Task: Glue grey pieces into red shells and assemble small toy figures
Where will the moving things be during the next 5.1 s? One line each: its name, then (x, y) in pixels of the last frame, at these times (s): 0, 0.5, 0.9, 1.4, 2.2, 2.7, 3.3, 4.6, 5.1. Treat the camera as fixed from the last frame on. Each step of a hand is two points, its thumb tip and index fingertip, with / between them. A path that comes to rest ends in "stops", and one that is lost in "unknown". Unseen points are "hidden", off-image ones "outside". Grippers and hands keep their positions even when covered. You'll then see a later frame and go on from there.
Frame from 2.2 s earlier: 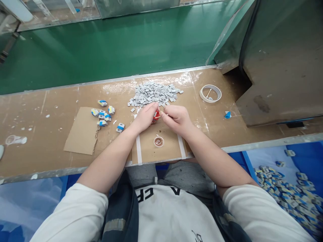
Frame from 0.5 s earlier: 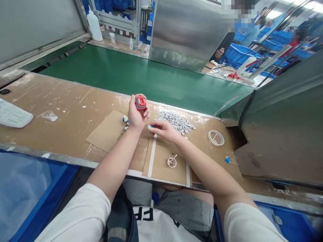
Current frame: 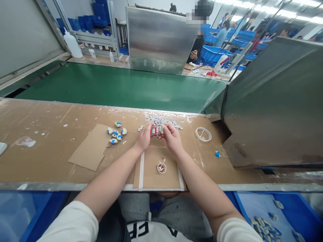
red toy shell: (153, 131) (154, 131) (153, 130) (162, 134) (166, 160) (166, 163) (166, 160) (163, 154) (162, 154)
blue, yellow and grey toy head: (160, 130) (159, 130) (158, 129) (163, 129) (166, 149) (167, 152) (167, 149) (164, 146) (164, 146)
left hand: (150, 121)/(154, 129) (151, 123)/(153, 130) (153, 126)/(155, 127) (165, 136)/(158, 130) (170, 170)/(155, 153) (169, 170)/(156, 157) (169, 166)/(155, 155) (165, 160)/(153, 151) (165, 160)/(153, 151)
right hand: (162, 127)/(159, 126) (158, 129)/(155, 126) (160, 126)/(154, 125) (170, 126)/(164, 128) (163, 173)/(170, 153) (162, 170)/(172, 158) (161, 168)/(170, 156) (161, 161)/(170, 152) (159, 162)/(168, 153)

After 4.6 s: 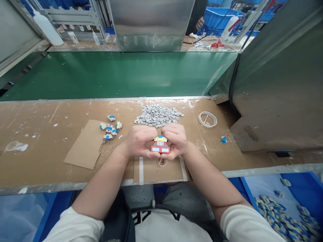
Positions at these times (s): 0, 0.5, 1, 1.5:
red toy shell: (160, 149) (160, 148) (153, 130) (151, 97)
blue, yellow and grey toy head: (160, 140) (160, 140) (157, 122) (156, 91)
left hand: (162, 157)/(150, 145) (162, 157)/(150, 145) (158, 133)/(151, 121) (155, 121)/(150, 116)
right hand: (158, 157)/(169, 145) (157, 157)/(167, 145) (155, 130)/(153, 125) (150, 97)/(152, 98)

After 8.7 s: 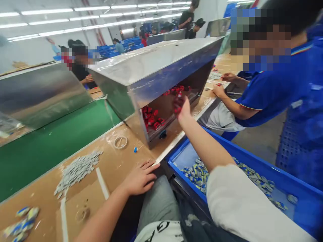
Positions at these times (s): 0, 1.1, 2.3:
red toy shell: (179, 101) (124, 158) (112, 161)
red toy shell: (177, 108) hidden (121, 164)
left hand: (152, 184)/(155, 181) outside (142, 169)/(142, 163)
right hand: (180, 95)/(177, 98) (120, 164)/(123, 159) unknown

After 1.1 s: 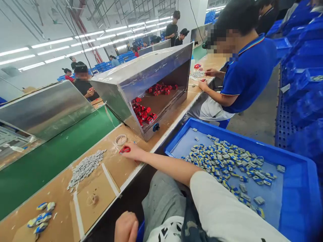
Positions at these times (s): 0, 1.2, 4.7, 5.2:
red toy shell: (125, 150) (116, 157) stops
left hand: (135, 223)/(136, 232) (141, 158)/(141, 154) stops

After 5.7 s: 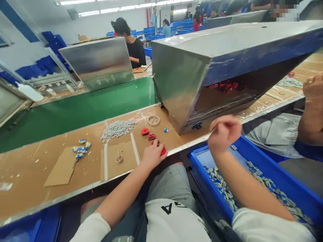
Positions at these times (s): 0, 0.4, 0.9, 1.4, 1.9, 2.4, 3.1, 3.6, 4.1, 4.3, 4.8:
thin glue applicator stick: hidden (122, 155) (122, 155) (121, 156) (121, 155) (120, 156) (121, 155) (121, 154) (122, 153) (120, 157) (115, 168)
red toy shell: (163, 151) (145, 161) (101, 170) (102, 165) (102, 169) (100, 168) (105, 171) (100, 174) (113, 172) (119, 172) (119, 172)
left hand: (165, 151)/(161, 147) (148, 164)/(146, 156) (95, 166)/(104, 160) (98, 162)/(102, 158) (95, 163)/(107, 166) (107, 167)/(106, 163) (116, 172)/(109, 165) (108, 174)/(102, 168) (121, 174)/(115, 171) (122, 174)/(118, 172) (123, 174)/(119, 171)
right hand: (187, 131)/(186, 129) (153, 158)/(153, 161) (124, 150)/(133, 153) (118, 152)/(126, 154) (119, 155)/(126, 157) (118, 156)/(126, 157) (118, 154)/(127, 156) (118, 154)/(127, 156) (119, 151)/(128, 153) (117, 157)/(126, 159) (114, 166)/(122, 166)

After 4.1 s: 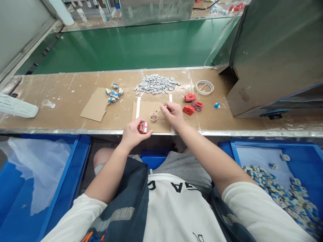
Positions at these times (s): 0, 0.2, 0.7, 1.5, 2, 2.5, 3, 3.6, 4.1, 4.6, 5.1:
thin glue applicator stick: (160, 110) (158, 113) (151, 124) (151, 124) (151, 124) (156, 112) stops
red toy shell: (143, 127) (147, 129) (148, 129) (148, 129) (148, 129) (137, 128) (134, 134) (147, 135) (166, 143) (158, 139) (161, 139)
small grey plastic piece: hidden hidden hidden hidden hidden hidden hidden (177, 112) (204, 136) (172, 144) (166, 138)
left hand: (151, 132)/(145, 126) (150, 133)/(147, 129) (152, 133)/(148, 128) (151, 134)/(146, 129) (152, 134)/(146, 129) (148, 132)/(144, 125) (138, 144)/(137, 132) (145, 147)/(155, 131) (165, 133)/(164, 136) (157, 125)/(163, 137) (159, 125)/(161, 134)
right hand: (160, 106)/(166, 114) (157, 112)/(163, 119) (151, 120)/(157, 125) (150, 122)/(157, 126) (150, 122)/(157, 126) (154, 111)/(162, 117) (169, 90)/(171, 92) (175, 104)/(177, 104) (203, 137)/(202, 131) (174, 141)/(169, 141) (167, 139)/(167, 136)

